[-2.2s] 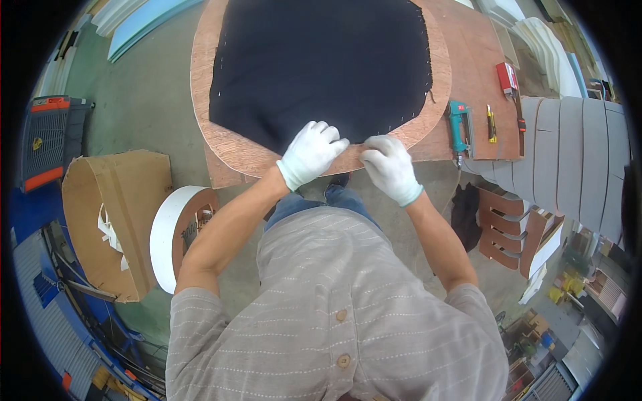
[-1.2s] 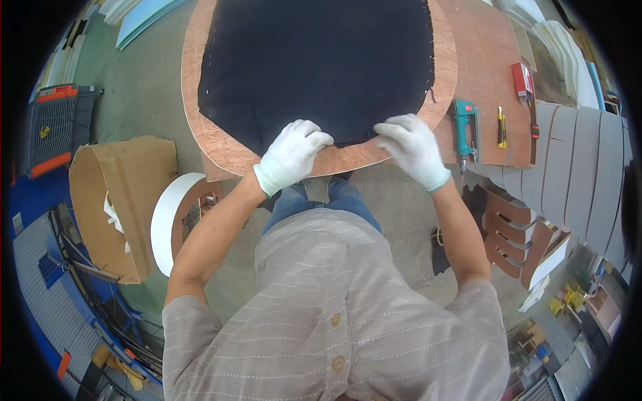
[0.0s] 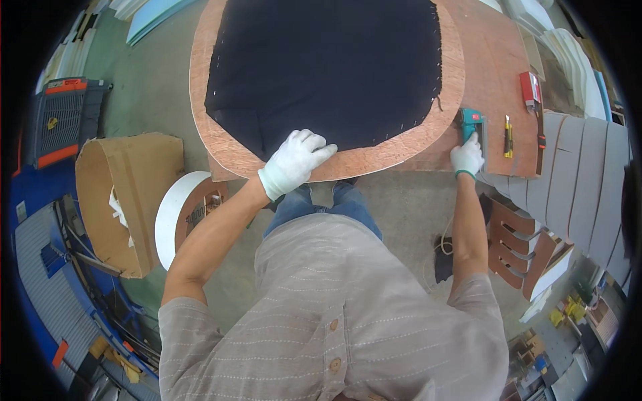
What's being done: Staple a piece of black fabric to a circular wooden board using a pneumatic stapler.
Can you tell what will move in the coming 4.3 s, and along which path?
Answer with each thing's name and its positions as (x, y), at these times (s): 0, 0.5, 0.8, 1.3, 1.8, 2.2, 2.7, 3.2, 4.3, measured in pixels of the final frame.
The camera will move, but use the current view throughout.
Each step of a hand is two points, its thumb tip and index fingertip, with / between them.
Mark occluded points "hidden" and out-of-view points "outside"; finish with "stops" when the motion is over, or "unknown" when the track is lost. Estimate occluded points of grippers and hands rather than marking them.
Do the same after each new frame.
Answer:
teal pneumatic stapler: (471, 130) (456, 163) (395, 167) (377, 168) (357, 167) (348, 172) (348, 182) (354, 190) (343, 166)
left hand: (313, 160)/(333, 149) (318, 170)/(334, 150) (322, 172)/(336, 151) (312, 180)/(325, 159) (286, 165)/(312, 151) (247, 171)/(258, 164) (246, 172)/(253, 162) (301, 163)/(302, 148) (278, 170)/(293, 154)
right hand: (460, 147)/(477, 132) (446, 162)/(448, 154) (383, 176)/(391, 166) (369, 183)/(379, 174) (351, 181)/(359, 167) (340, 181)/(352, 176) (337, 191)/(351, 186) (343, 200)/(353, 193) (332, 182)/(348, 175)

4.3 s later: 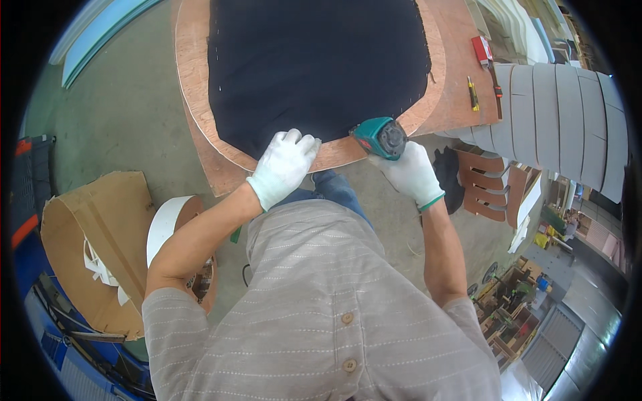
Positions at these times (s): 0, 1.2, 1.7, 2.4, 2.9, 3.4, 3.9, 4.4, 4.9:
round wooden board with black fabric: (316, 55) (307, 49) (323, 35) (323, 27) stops
teal pneumatic stapler: (380, 142) (456, 95) (451, 93) stops
left hand: (305, 162)/(316, 142) (186, 91)/(186, 111) (223, 91)/(194, 111) (314, 127)/(324, 89) (312, 99)/(313, 100) (327, 125)/(332, 107) (323, 120)/(330, 113) (348, 117)/(355, 102) (340, 120)/(347, 114)
right hand: (370, 159)/(378, 150) (436, 80)/(429, 78) (431, 9)/(442, 7) (340, 115)/(344, 110) (336, 115)/(339, 102) (338, 122)/(334, 114) (367, 117)/(364, 95) (357, 112)/(358, 109) (375, 113)/(372, 99)

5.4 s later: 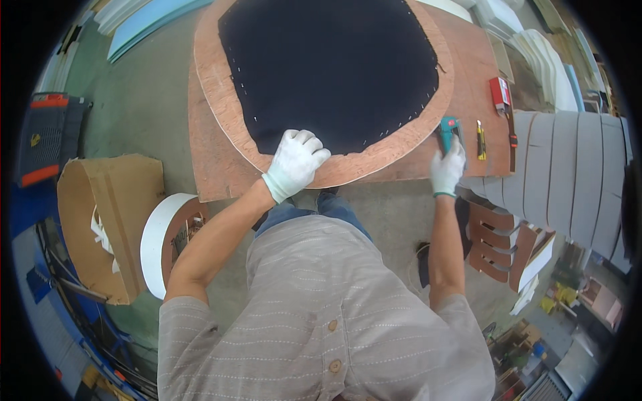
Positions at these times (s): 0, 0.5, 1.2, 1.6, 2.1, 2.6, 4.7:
teal pneumatic stapler: (450, 137) (470, 141) (393, 159) (380, 162) (363, 162) (375, 172) (420, 159)
left hand: (316, 161)/(324, 155) (318, 165)/(329, 157) (322, 179)/(333, 156) (320, 181)/(331, 159) (311, 182)/(317, 177) (272, 163)/(273, 147) (281, 145)/(284, 141)
right hand: (439, 152)/(456, 135) (460, 134)/(460, 139) (381, 172)/(389, 160) (367, 178)/(377, 168) (350, 178)/(359, 172) (358, 180)/(366, 167) (296, 156)/(291, 152)

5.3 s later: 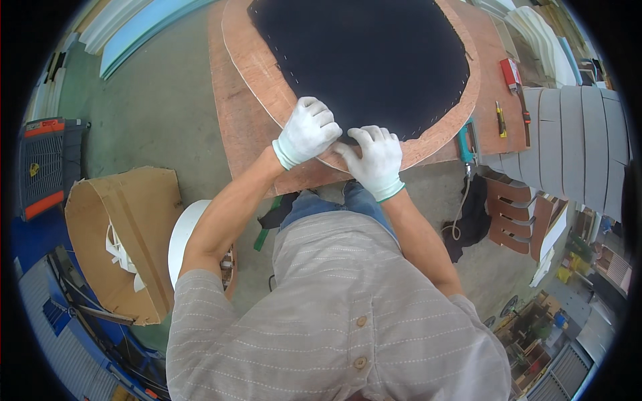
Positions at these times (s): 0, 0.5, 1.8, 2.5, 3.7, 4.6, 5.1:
teal pneumatic stapler: (467, 141) (467, 141) (467, 141) (467, 141) (508, 147) (396, 154) (388, 151)
left hand: (335, 135)/(334, 134) (323, 132)/(335, 122) (325, 129)/(335, 116) (334, 145)/(341, 138) (338, 165)/(346, 138) (341, 165)/(350, 145) (330, 162)/(337, 153)
right hand: (343, 144)/(352, 133) (356, 142)/(355, 142) (355, 138)/(359, 137) (351, 146)/(353, 144) (497, 143)/(498, 135) (381, 168)/(387, 157) (374, 167)/(382, 157)

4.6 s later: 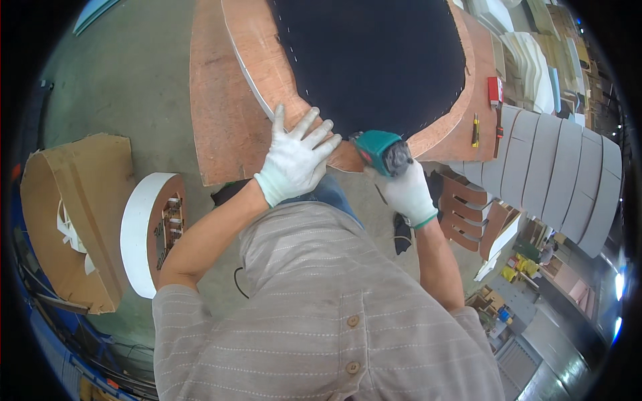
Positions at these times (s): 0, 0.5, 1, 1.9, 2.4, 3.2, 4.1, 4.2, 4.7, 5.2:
round wooden board with black fabric: (363, 52) (363, 52) (363, 52) (363, 52) (363, 52) (363, 52) (372, 39) (371, 39) (370, 44) (375, 38)
teal pneumatic stapler: (381, 155) (372, 150) (363, 130) (331, 89) (362, 75) (409, 161) (453, 139) stops
small thin metal blade: hidden hidden hidden hidden hidden hidden (477, 150) (470, 151) (479, 158) (469, 87)
left hand: (323, 158)/(336, 138) (312, 152)/(323, 145) (267, 161)/(274, 150) (246, 158)/(254, 138) (241, 160)/(244, 140) (248, 150)/(240, 132) (277, 114)/(233, 113) (276, 113)/(234, 110) (285, 119)/(244, 117) (314, 66)/(290, 37)
right hand: (367, 168)/(373, 157) (360, 166)/(368, 156) (350, 151)/(358, 145) (325, 109)/(334, 107) (349, 95)/(352, 90) (391, 163)/(393, 150) (469, 150)/(472, 153) (468, 157)/(471, 166) (475, 162)/(477, 162) (472, 91)/(466, 83)

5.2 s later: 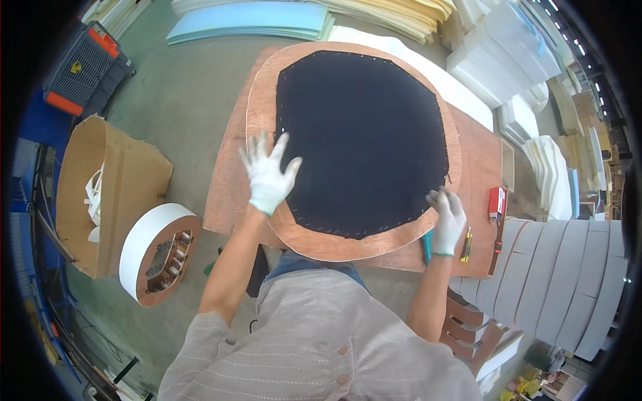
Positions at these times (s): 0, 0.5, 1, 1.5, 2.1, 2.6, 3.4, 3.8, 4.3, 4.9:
small thin metal blade: (441, 190) (375, 133) (344, 115) (353, 100) (346, 142) hidden hidden hidden hidden hidden
left hand: (298, 161)/(285, 134) (310, 148)/(307, 125) (305, 144)/(305, 124) (305, 144)/(303, 122) (300, 140)/(298, 120) (291, 132)/(290, 118) (264, 135)/(266, 124) (271, 135)/(274, 124) (268, 138)/(272, 126) (264, 139)/(269, 128)
right hand: (442, 194)/(440, 187) (379, 141)/(378, 128) (350, 117)/(346, 117) (360, 100)/(356, 101) (360, 144)/(354, 145) (355, 173)/(353, 174) (325, 136)/(321, 139) (317, 95)/(317, 97) (353, 74)/(352, 75) (406, 78)/(404, 80)

